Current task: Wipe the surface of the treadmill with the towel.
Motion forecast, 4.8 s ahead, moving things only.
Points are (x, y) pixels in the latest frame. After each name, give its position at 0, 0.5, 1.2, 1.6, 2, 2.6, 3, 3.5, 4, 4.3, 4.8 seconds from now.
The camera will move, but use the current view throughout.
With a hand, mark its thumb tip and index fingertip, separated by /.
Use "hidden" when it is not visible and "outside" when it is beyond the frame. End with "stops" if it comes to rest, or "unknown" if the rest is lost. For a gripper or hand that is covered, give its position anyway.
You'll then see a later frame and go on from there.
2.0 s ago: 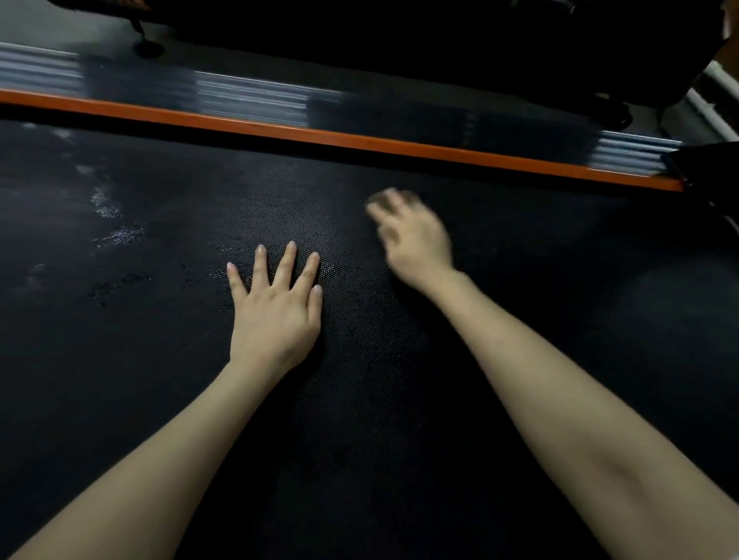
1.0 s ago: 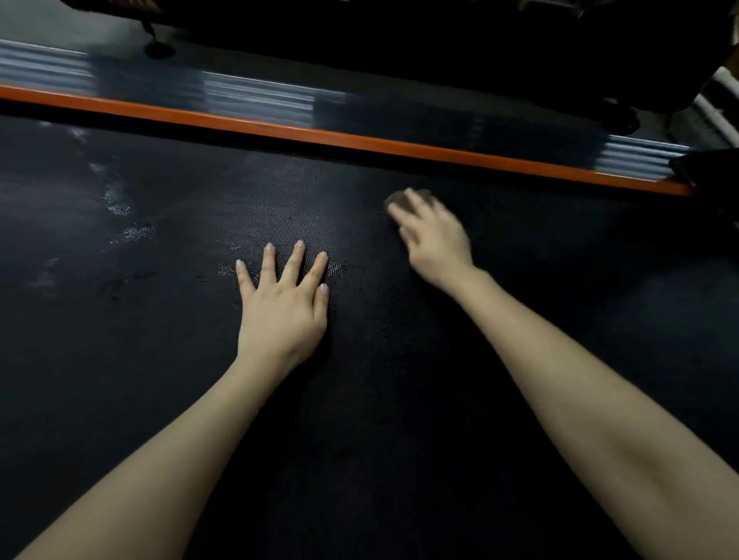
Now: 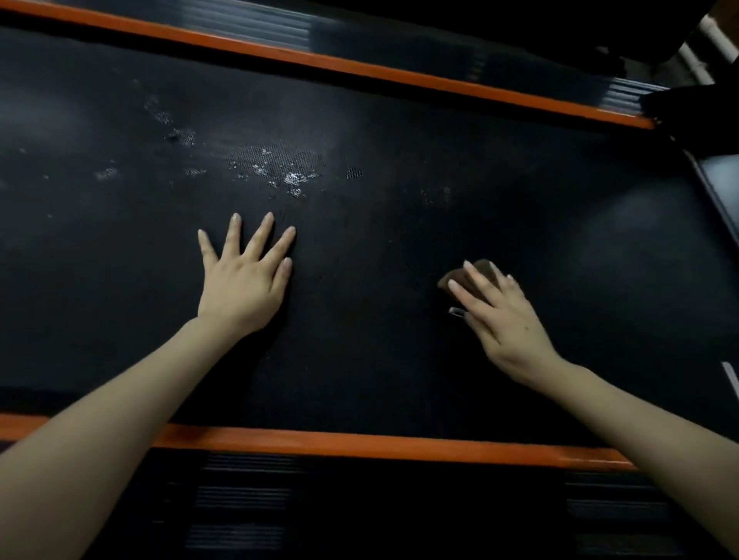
brown folded towel: (470, 283) (421, 235) (298, 337) (326, 226) (415, 199) (346, 176) (405, 157) (398, 139) (395, 123) (287, 134) (293, 89)
left hand: (288, 259)/(290, 227) (264, 255)/(260, 220) (219, 231)/(222, 196) (221, 226)/(227, 196) (215, 225)/(227, 199) (215, 213)/(221, 200) (222, 176)/(226, 156) (221, 177)/(227, 159) (221, 175)/(227, 157) (222, 176)/(228, 159) (224, 182)/(228, 165)
right hand: (462, 310)/(449, 278) (414, 246)/(398, 222) (315, 371)/(277, 356) (307, 246)/(306, 222) (397, 201)/(409, 182) (326, 188)/(325, 170) (389, 161)/(394, 142) (382, 141)/(388, 123) (378, 124)/(384, 107) (289, 156)/(275, 142) (278, 96)/(279, 75)

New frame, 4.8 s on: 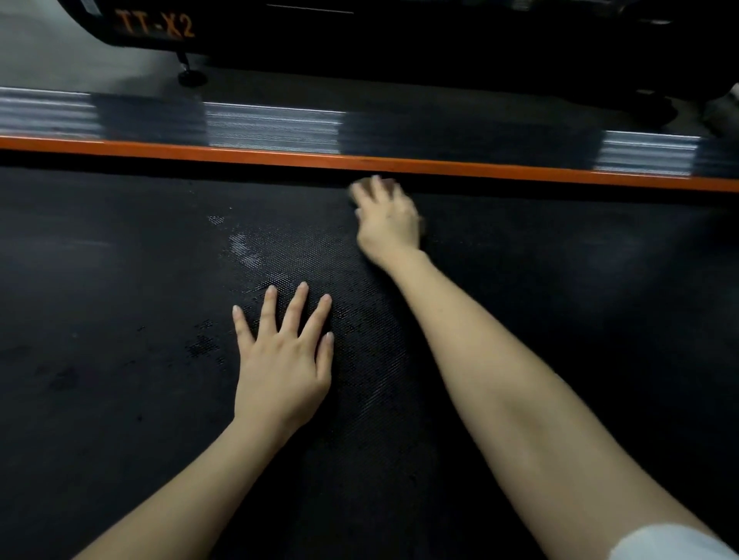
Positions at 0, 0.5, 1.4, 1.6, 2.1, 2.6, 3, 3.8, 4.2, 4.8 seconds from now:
brown folded towel: (380, 199) (397, 256) (485, 429) outside (318, 526) (321, 408) (392, 343) (285, 378) (273, 331) (257, 289)
left hand: (330, 334)/(323, 302) (330, 333)/(324, 296) (200, 483)/(214, 413) (197, 486)/(208, 414) (193, 482)/(204, 418) (199, 478)/(211, 417) (178, 419)/(183, 366) (200, 349)/(207, 306) stops
right hand: (365, 209)/(362, 184) (384, 283)/(372, 259) (461, 461)/(451, 412) outside outside/(285, 520) (302, 447)/(296, 403) (370, 357)/(370, 325) (297, 412)/(269, 385) (267, 361)/(254, 337) (257, 317)/(244, 301)

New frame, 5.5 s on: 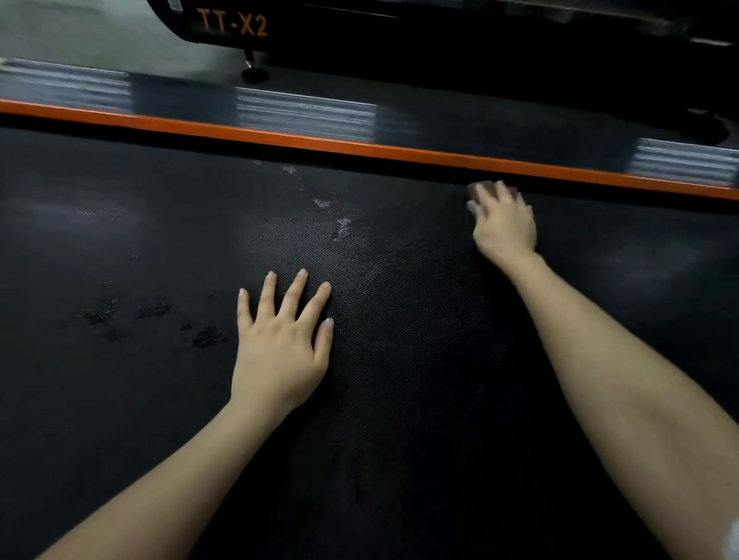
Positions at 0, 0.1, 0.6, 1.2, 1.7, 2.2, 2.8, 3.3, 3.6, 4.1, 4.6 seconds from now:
brown folded towel: (494, 199) (486, 196) (474, 188) (448, 219) (499, 317) (471, 450) (385, 369) (311, 451) (245, 402) (320, 306) (358, 283)
left hand: (330, 318)/(323, 287) (330, 318)/(323, 288) (329, 319)/(322, 290) (331, 317)/(324, 284) (246, 369)/(243, 326) (221, 406)/(219, 355) (218, 400)/(219, 354) (167, 381)/(175, 343) (138, 350)/(144, 309) (164, 323)/(171, 286) (163, 323)/(174, 289)
right hand: (474, 206)/(474, 188) (465, 199)/(469, 185) (459, 191)/(457, 170) (442, 230)/(436, 209) (489, 337)/(476, 305) (476, 485)/(443, 431) (380, 393)/(353, 360) (333, 468)/(291, 460) (247, 445)/(218, 410) (295, 327)/(297, 298) (324, 290)/(335, 260)

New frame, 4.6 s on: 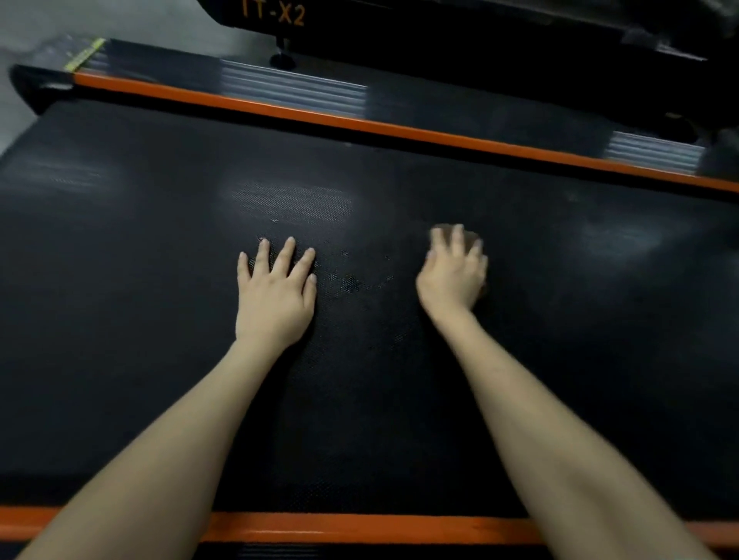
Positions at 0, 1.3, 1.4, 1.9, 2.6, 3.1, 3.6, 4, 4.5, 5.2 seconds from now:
brown folded towel: (457, 245) (404, 194) (410, 180) (394, 167) (337, 160) (327, 149) (322, 186) (379, 196) (417, 259) (287, 387)
left hand: (311, 273)/(308, 249) (285, 224)/(280, 201) (285, 223)/(278, 201) (286, 223)/(279, 202) (287, 223)/(279, 202) (287, 222)/(280, 203) (285, 220)/(279, 200) (284, 222)/(279, 198) (281, 224)/(278, 198) (169, 328)/(177, 286)
right hand: (431, 249)/(434, 227) (397, 203)/(387, 185) (395, 183)/(393, 166) (376, 178)/(374, 161) (329, 172)/(319, 155) (312, 160)/(312, 135) (316, 208)/(306, 196) (364, 214)/(363, 198) (405, 286)/(399, 261) (288, 431)/(265, 397)

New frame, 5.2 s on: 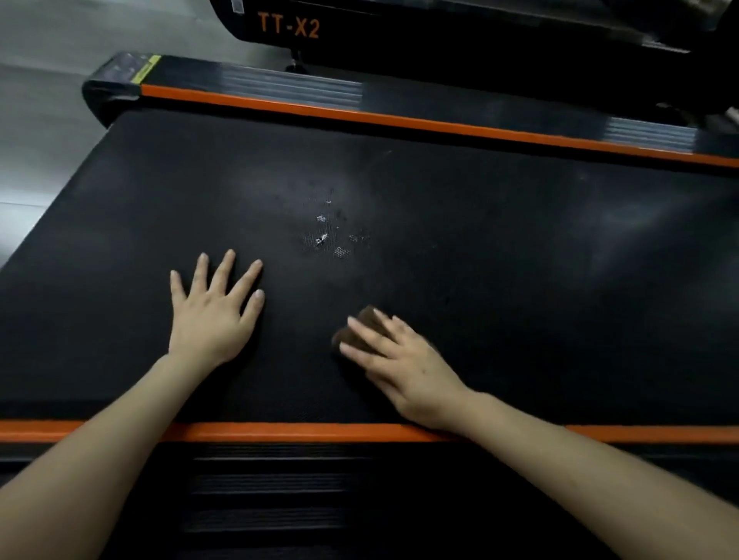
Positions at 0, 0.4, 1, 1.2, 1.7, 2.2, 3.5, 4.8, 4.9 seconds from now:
brown folded towel: (364, 336) (418, 274) (340, 248) (345, 313) (287, 279) (269, 246) (340, 146) (248, 162) (293, 163)
left hand: (261, 290)/(257, 260) (263, 289)/(258, 257) (259, 291)/(257, 258) (259, 293)/(255, 258) (223, 226)/(220, 207) (223, 221)/(225, 200) (224, 228)/(225, 210) (223, 224)/(223, 206) (221, 223)/(222, 205)
right hand: (370, 370)/(344, 346) (402, 290)/(395, 267) (327, 275)/(321, 256) (363, 331)/(332, 323) (297, 304)/(272, 291) (270, 270)/(255, 254) (324, 147)/(329, 135) (247, 180)/(235, 165) (292, 178)/(283, 165)

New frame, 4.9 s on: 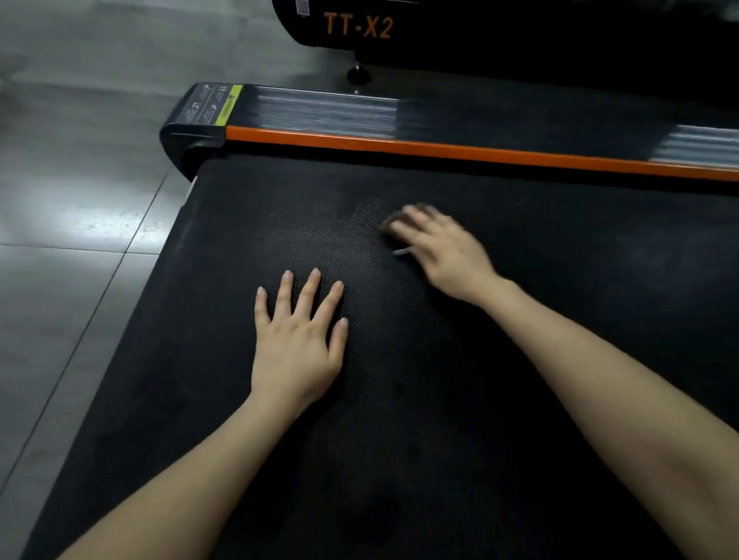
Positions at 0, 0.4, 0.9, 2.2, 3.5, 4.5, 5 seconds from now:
brown folded towel: (412, 224) (379, 330) (322, 442) (348, 396) (297, 269) (266, 251) (231, 234)
left hand: (343, 319)/(334, 284) (334, 309)/(336, 279) (246, 404)/(247, 351) (209, 384)/(214, 344) (186, 376)/(195, 334) (209, 283)/(205, 248) (204, 284)/(204, 250)
right hand: (413, 245)/(397, 224) (375, 365)/(355, 337) (315, 498)/(293, 455) (362, 425)/(331, 393) (279, 294)/(265, 268) (273, 274)/(252, 260) (238, 255)/(218, 244)

